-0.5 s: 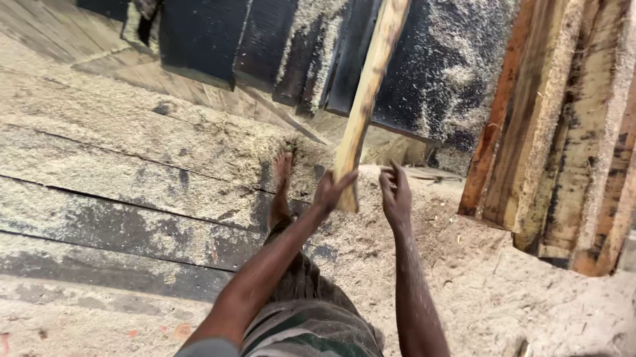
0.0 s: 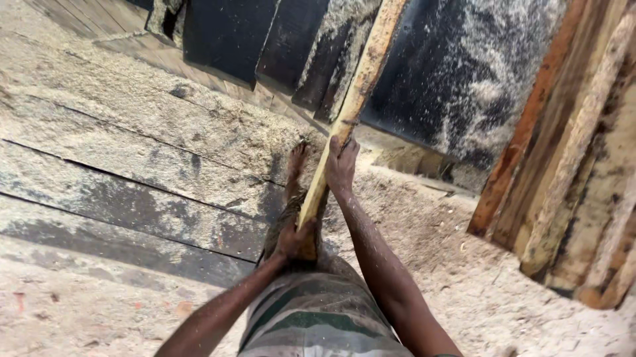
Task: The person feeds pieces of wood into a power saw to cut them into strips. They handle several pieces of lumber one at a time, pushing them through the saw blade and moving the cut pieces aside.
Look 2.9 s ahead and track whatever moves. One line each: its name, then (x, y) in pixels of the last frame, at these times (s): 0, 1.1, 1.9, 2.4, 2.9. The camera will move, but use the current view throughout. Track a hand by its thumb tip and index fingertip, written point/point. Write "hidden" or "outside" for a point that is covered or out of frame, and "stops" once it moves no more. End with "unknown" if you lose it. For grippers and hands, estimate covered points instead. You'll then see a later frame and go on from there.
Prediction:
long pale wooden plank: (350, 114) (410, 23) (384, 54) (392, 21) hidden
left hand: (309, 225)/(301, 224) (389, 103)/(380, 56) (340, 145)/(351, 122) (362, 66)/(377, 42) (316, 48)/(296, 25)
right hand: (332, 145)/(345, 142) (378, 62)/(399, 57) (375, 116)/(380, 106) (401, 54)/(408, 48) (404, 7)/(410, 4)

